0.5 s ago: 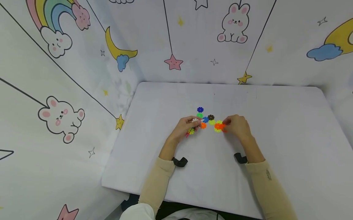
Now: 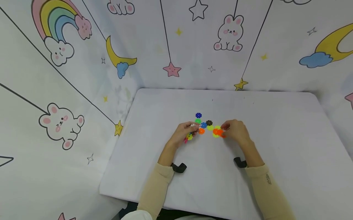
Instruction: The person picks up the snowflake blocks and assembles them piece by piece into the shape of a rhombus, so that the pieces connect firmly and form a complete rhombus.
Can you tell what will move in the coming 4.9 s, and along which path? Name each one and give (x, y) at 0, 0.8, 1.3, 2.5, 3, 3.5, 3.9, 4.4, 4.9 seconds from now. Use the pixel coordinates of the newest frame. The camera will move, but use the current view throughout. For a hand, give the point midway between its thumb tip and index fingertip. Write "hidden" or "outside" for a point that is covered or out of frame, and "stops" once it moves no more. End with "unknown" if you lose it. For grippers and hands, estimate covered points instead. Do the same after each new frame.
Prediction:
orange snowflake block: (221, 132) (222, 131) (217, 124) (211, 123) (209, 122) (206, 122) stops
right hand: (224, 131) (224, 131) (219, 126) (213, 122) (210, 122) stops

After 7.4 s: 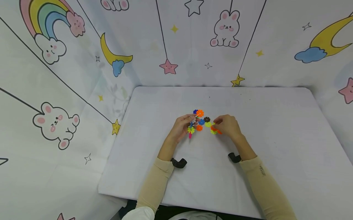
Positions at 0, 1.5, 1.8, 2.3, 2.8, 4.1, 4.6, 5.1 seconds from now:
multicolored snowflake block chain: (192, 125) (191, 127) (191, 127) (191, 128) (192, 128) (192, 132) stops
orange snowflake block: (200, 114) (195, 114) (195, 115) (194, 116) (195, 116) (199, 122) (200, 123) (202, 126)
orange snowflake block: (214, 128) (214, 126) (214, 125) (214, 119) (213, 118) (207, 118) (205, 119) (205, 121)
left hand: (197, 117) (194, 115) (193, 115) (193, 116) (194, 117) (199, 122) (200, 123) (200, 125)
right hand: (215, 125) (218, 127) (218, 126) (217, 121) (216, 119) (208, 119) (208, 121) (207, 123)

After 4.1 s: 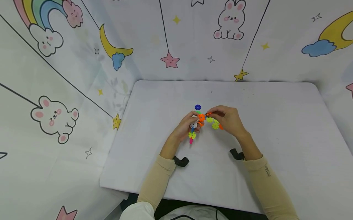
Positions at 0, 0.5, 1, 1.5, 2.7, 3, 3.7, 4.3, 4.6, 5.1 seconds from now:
orange snowflake block: (221, 127) (221, 127) (221, 127) (221, 127) (221, 127) (222, 127) (222, 126) (222, 126) (222, 125) (219, 120)
right hand: (210, 115) (210, 117) (209, 119) (209, 119) (217, 119) (221, 124) (225, 126) (225, 126) (225, 126) (222, 122)

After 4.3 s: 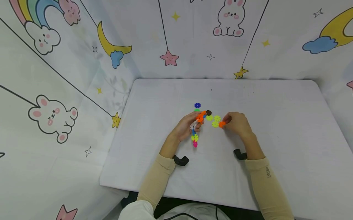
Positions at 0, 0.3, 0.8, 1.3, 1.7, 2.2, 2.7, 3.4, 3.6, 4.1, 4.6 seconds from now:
orange snowflake block: (222, 124) (222, 123) (219, 118) (216, 115) (214, 113) (212, 113) (210, 113) stops
right hand: (225, 124) (225, 124) (222, 120) (220, 116) (216, 114) (215, 114) (213, 115) (213, 113) stops

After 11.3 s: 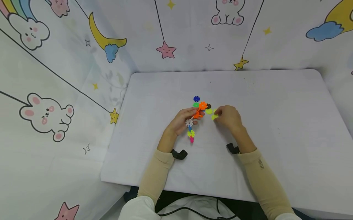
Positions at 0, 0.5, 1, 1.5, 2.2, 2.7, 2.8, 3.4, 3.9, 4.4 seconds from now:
multicolored snowflake block chain: (190, 123) (188, 124) (189, 125) (191, 127) (194, 129) (194, 130) (194, 130) (195, 131) stops
orange snowflake block: (197, 114) (193, 115) (192, 115) (192, 117) (195, 119) (195, 120) (195, 120) (196, 121) (197, 122) (198, 123)
orange snowflake block: (200, 110) (196, 110) (194, 110) (194, 112) (196, 114) (197, 115) (196, 115) (197, 116) (198, 117) (199, 118)
orange snowflake block: (203, 106) (198, 105) (196, 105) (195, 107) (197, 109) (198, 110) (198, 110) (199, 111) (199, 112) (200, 114)
neon yellow snowflake block: (215, 117) (213, 117) (214, 117) (211, 111) (205, 111) (205, 111) stops
right hand: (217, 117) (216, 118) (217, 118) (214, 112) (207, 113) (207, 113) (207, 113) (206, 113) stops

